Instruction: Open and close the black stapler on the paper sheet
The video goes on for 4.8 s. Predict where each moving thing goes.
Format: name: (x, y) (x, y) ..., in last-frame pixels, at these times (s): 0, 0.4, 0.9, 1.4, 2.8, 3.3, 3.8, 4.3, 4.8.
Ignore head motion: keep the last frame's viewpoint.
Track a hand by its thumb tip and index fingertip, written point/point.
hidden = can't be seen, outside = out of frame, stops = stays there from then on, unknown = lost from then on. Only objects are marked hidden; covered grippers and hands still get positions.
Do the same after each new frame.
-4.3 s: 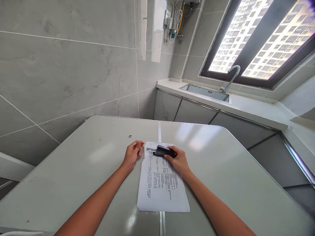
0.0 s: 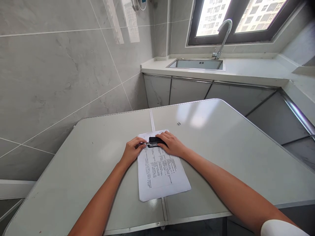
black stapler with orange button: (157, 142) (158, 142) (154, 149) (184, 134) (175, 144) (175, 145) (163, 138) (178, 154) (135, 168)
printed paper sheets: (162, 167) (162, 167) (162, 167) (161, 162) (159, 162) (158, 163) (158, 163) (185, 165) (191, 166)
left hand: (145, 144)/(147, 143) (140, 146)/(142, 146) (143, 148)/(143, 150) (150, 160)/(153, 148) (151, 160)/(154, 149) (149, 160)/(153, 149) (142, 147)/(144, 141) (123, 136)/(126, 142) (121, 135)/(126, 142)
right hand: (159, 144)/(155, 138) (159, 143)/(156, 138) (155, 151)/(151, 145) (185, 135)/(182, 131) (174, 147)/(164, 144) (177, 147)/(165, 142) (167, 142)/(164, 138) (180, 158)/(175, 155) (196, 124)/(198, 129)

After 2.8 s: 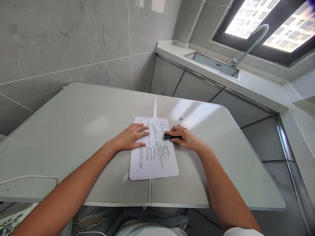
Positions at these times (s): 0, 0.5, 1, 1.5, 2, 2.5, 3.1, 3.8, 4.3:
black stapler with orange button: (173, 136) (173, 137) (163, 127) (173, 146) (125, 149) stops
printed paper sheets: (153, 149) (152, 150) (152, 150) (176, 158) (180, 159) (180, 159) (166, 172) (126, 162) (121, 159)
small strip of staples: (181, 119) (181, 119) (181, 119) (181, 119) (181, 119) (181, 119) (181, 119) (181, 119) (164, 116)
left hand: (145, 145)/(151, 135) (144, 144)/(150, 135) (140, 130)/(144, 125) (123, 113)/(124, 121) (121, 112)/(124, 120) (122, 114)/(124, 116) (122, 115)/(124, 116) (103, 108)/(103, 108) (103, 108)/(101, 108)
right hand: (172, 138)/(164, 133) (175, 139)/(165, 132) (167, 133)/(165, 127) (176, 151)/(172, 146) (197, 123)/(197, 129) (192, 121)/(191, 126) (151, 144)/(143, 136) (117, 135)/(113, 129) (168, 118)/(165, 115)

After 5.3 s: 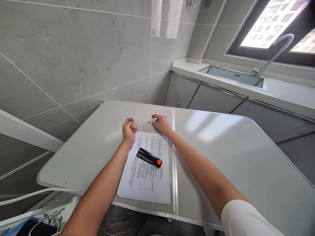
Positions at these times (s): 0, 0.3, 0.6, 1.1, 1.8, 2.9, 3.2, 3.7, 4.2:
printed paper sheets: (146, 167) (146, 167) (146, 167) (146, 167) (146, 167) (147, 166) (147, 166) (160, 161) (170, 162)
left hand: (134, 122)/(133, 121) (135, 122)/(134, 121) (136, 122)/(135, 122) (142, 124)/(145, 125) (150, 127)/(149, 127) (151, 131)/(151, 134) (151, 130)/(151, 133) (150, 130)/(153, 130) (159, 143)/(162, 142)
right hand: (154, 122)/(151, 118) (189, 127)/(187, 127) (224, 137)/(224, 138) (220, 137)/(221, 137) (220, 136)/(220, 137) (178, 145)/(178, 146) (168, 153)/(166, 153) (184, 152)/(181, 153) (190, 151)/(187, 151)

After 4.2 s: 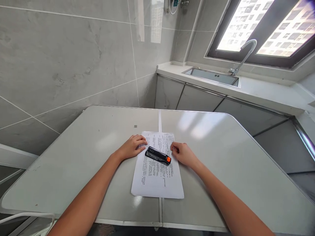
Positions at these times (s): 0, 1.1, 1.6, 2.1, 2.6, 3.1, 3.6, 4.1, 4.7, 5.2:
black stapler with orange button: (158, 156) (161, 143) (160, 143) (160, 144) (161, 143) (158, 143) (166, 139) (160, 144) stops
left hand: (145, 147)/(148, 145) (149, 150)/(150, 143) (150, 149)/(149, 145) (150, 149)/(149, 146) (150, 149)/(148, 145) (135, 128)/(146, 132) (136, 136)/(137, 132) (143, 141)/(144, 135) (143, 153)/(148, 137) (136, 134)/(138, 127)
right hand: (176, 152)/(173, 152) (164, 146)/(163, 138) (165, 146)/(167, 142) (165, 146)/(169, 145) (164, 146)/(167, 144) (166, 149)/(159, 146) (167, 142)/(167, 137) (161, 146)/(160, 138) (147, 150)/(145, 151) (186, 127)/(186, 129)

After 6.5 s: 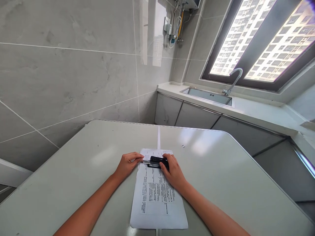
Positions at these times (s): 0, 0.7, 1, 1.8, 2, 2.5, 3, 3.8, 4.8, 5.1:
black stapler with orange button: (158, 163) (159, 162) (159, 162) (159, 162) (160, 165) (158, 169) (187, 163) (178, 167) stops
printed paper sheets: (158, 190) (158, 190) (158, 190) (158, 190) (158, 190) (158, 190) (158, 185) (155, 182) stops
left hand: (143, 158)/(145, 158) (145, 162)/(146, 156) (145, 163)/(147, 159) (140, 162)/(143, 162) (144, 163)/(146, 162) (149, 166)/(149, 163) (152, 178)/(157, 165) (161, 191)/(170, 178) (162, 192)/(169, 173) (162, 192)/(168, 171)
right hand: (162, 162)/(162, 158) (162, 163)/(162, 158) (162, 163)/(162, 159) (161, 164)/(160, 161) (161, 168)/(160, 164) (160, 170)/(159, 166) (188, 167)/(187, 161) (174, 170)/(168, 165) stops

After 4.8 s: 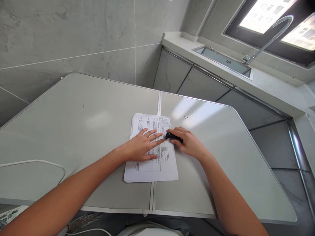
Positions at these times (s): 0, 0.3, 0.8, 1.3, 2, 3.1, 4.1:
black stapler with orange button: (174, 137) (173, 137) (173, 137) (173, 137) (173, 137) (175, 136) (161, 135)
printed paper sheets: (151, 149) (151, 149) (151, 149) (151, 149) (151, 149) (151, 150) (161, 160)
right hand: (172, 139)/(166, 133) (172, 139)/(166, 133) (173, 139)/(166, 133) (173, 139)/(166, 133) (170, 139)/(165, 134) (173, 140)/(170, 134) (162, 138)/(166, 140)

